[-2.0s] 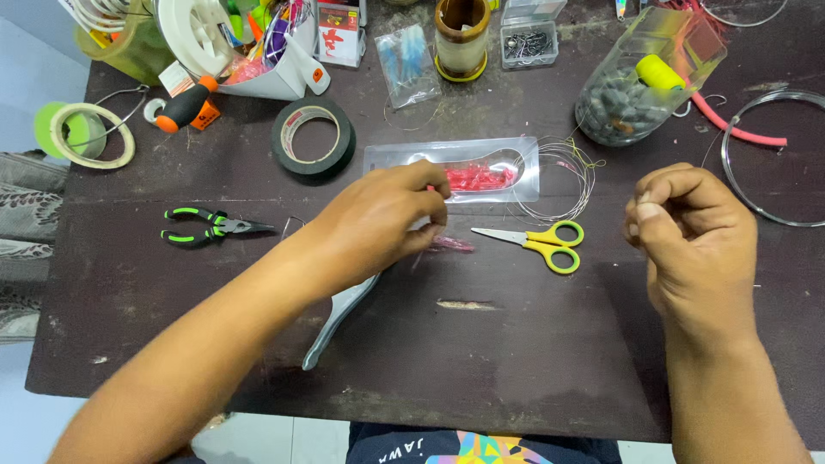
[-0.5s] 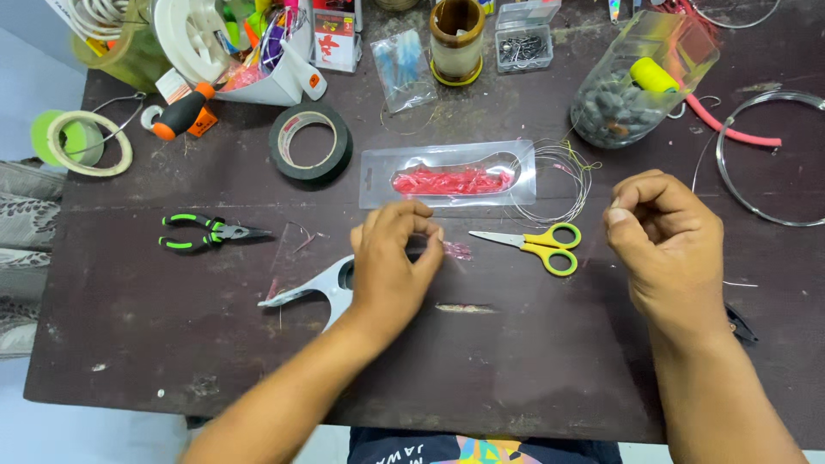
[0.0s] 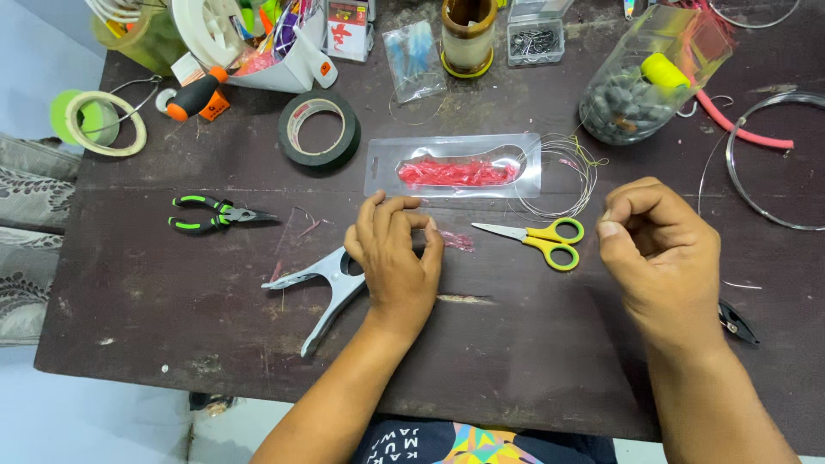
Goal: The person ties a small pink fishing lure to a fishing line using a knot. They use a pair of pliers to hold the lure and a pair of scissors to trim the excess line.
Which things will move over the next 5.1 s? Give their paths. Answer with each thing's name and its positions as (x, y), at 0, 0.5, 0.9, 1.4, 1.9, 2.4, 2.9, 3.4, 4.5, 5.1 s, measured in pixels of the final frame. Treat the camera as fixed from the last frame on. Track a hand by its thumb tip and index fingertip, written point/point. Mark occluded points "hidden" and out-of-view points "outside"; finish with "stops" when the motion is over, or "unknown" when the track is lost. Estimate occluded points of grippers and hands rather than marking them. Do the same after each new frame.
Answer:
left hand: (429, 228)/(426, 227) (428, 235)/(424, 232) (419, 251)/(421, 228) (526, 268)/(519, 239) (509, 264)/(512, 262) (463, 245)/(466, 240) (445, 233)/(438, 236) (441, 255)/(440, 236) (441, 252)/(438, 232) (435, 266)/(429, 241)
right hand: (604, 223)/(611, 231) (603, 227)/(611, 235) (602, 227)/(611, 238) (536, 238)/(536, 237) (531, 242)/(531, 238) (538, 234)/(538, 230) (536, 232)/(540, 227) (539, 233)/(538, 229) (465, 262)/(471, 232) (470, 251)/(471, 242)

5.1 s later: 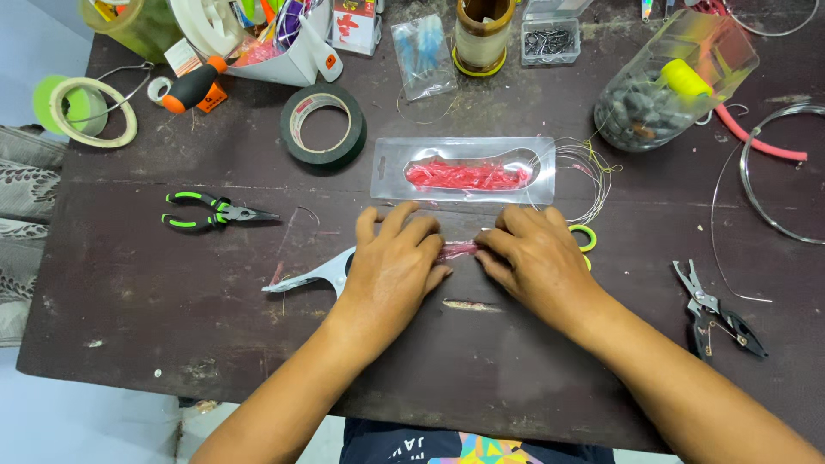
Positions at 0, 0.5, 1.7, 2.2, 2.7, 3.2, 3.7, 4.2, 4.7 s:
left hand: (444, 272)/(438, 246) (444, 269)/(447, 242) (467, 340)/(424, 277) (469, 337)/(424, 272) (470, 335)/(424, 269) (469, 329)/(418, 264) (472, 327)/(420, 258) stops
right hand: (480, 257)/(481, 247) (476, 264)/(469, 237) (478, 272)/(472, 234) (479, 270)/(471, 232) (477, 268)/(471, 229) (488, 267)/(485, 207) (480, 287)/(488, 214) stops

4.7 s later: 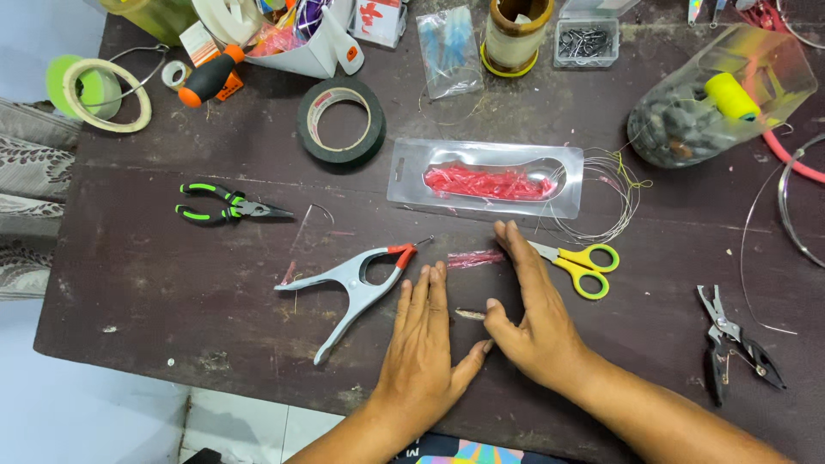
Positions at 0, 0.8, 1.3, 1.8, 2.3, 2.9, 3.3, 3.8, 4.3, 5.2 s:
small bunch of pink tinsel strands: (474, 259) (474, 259) (474, 259) (474, 259) (474, 259) (490, 258) stops
left hand: (486, 343)/(439, 273) (488, 346)/(443, 273) (488, 347)/(443, 272) (488, 348)/(440, 273) (478, 293)/(482, 243) (479, 266)/(480, 250) (480, 261)/(482, 250) (482, 264)/(485, 252) (484, 263)/(482, 257) (474, 270)/(476, 256)

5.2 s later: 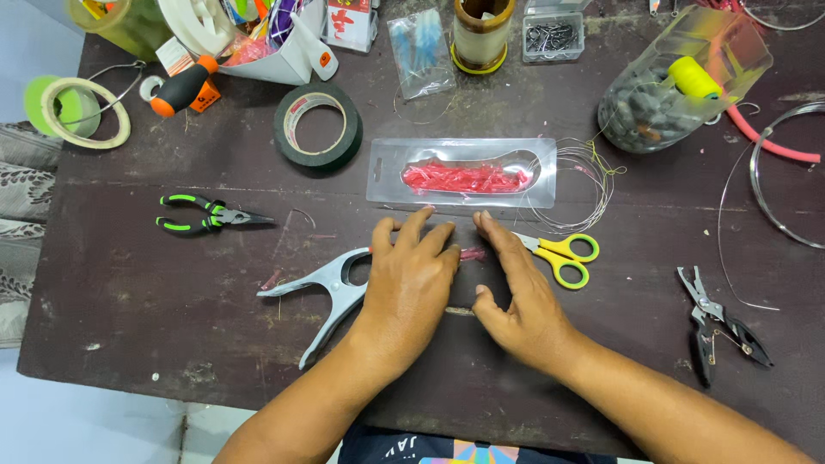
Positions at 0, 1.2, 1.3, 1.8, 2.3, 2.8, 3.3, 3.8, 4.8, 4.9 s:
small bunch of pink tinsel strands: (470, 255) (471, 259) (468, 257) (483, 269) (483, 268) (473, 267) (467, 266) (466, 268) hidden hidden
left hand: (455, 264)/(456, 251) (457, 258)/(451, 263) (454, 261)/(447, 262) (467, 276)/(466, 271) (466, 274)/(462, 272) (464, 269)/(458, 270) (463, 266)/(456, 269) (462, 266)/(455, 270) (470, 276)/(478, 239) (469, 268)/(478, 262)
right hand: (484, 291)/(481, 217) (483, 291)/(479, 218) (479, 290)/(481, 217) (461, 294)/(471, 230) (466, 277)/(464, 259) (475, 271)/(469, 263) (472, 273)/(465, 266) (484, 275)/(466, 271) (488, 273)/(474, 271) (489, 276)/(482, 282)

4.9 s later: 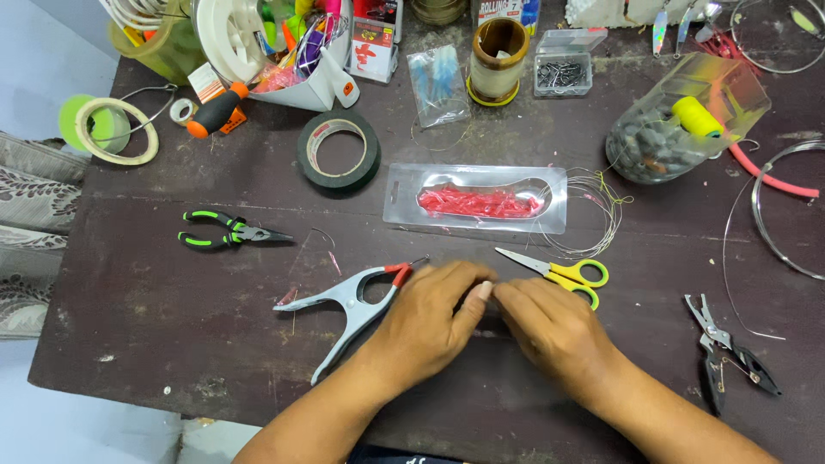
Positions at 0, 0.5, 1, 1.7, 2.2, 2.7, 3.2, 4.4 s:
small bunch of pink tinsel strands: hidden hidden hidden hidden hidden (498, 304) (476, 295) (453, 266)
left hand: (486, 288)/(494, 282) (489, 288)/(484, 306) (485, 289)/(480, 297) (480, 290)/(475, 296) (475, 286)/(472, 294) (472, 291)/(470, 297) (461, 280)/(462, 287) (442, 263)/(444, 281)
right hand: (505, 296)/(498, 302) (508, 303)/(498, 293) (502, 306)/(497, 305) (505, 310)/(504, 310) (504, 309)/(505, 310) (493, 338)/(483, 298) (482, 299)/(477, 295) (461, 275)/(458, 271)

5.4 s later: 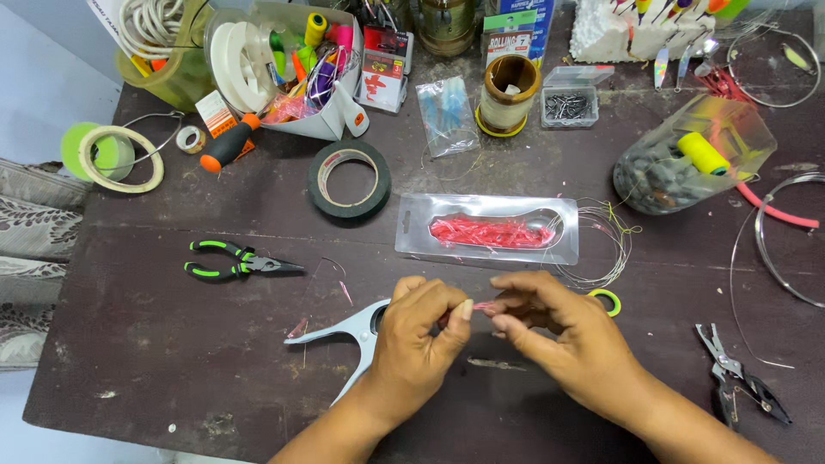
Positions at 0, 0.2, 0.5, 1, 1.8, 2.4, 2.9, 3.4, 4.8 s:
small bunch of pink tinsel strands: (486, 307) (496, 322) (499, 331) (494, 334) (498, 341) (531, 324) (593, 320) (708, 296) (548, 261)
grey spring clamp with red tips: (362, 330) (362, 330) (362, 330) (362, 330) (362, 330) (362, 330) (366, 328) (380, 383) (397, 293)
left hand: (470, 309)/(464, 325) (480, 323)/(480, 330) (486, 334)/(484, 335) (484, 338)/(482, 341) (486, 348)/(481, 350) (364, 337)/(347, 309) (419, 340)/(387, 307) (409, 413)/(370, 329) (391, 252)/(417, 256)
right hand: (497, 326)/(492, 287) (489, 349)/(484, 284) (494, 340)/(485, 314) (502, 339)/(493, 335) (513, 346)/(505, 345) (560, 323)/(554, 324) (631, 321)/(627, 322) (759, 289)/(757, 303) (566, 259)/(562, 252)

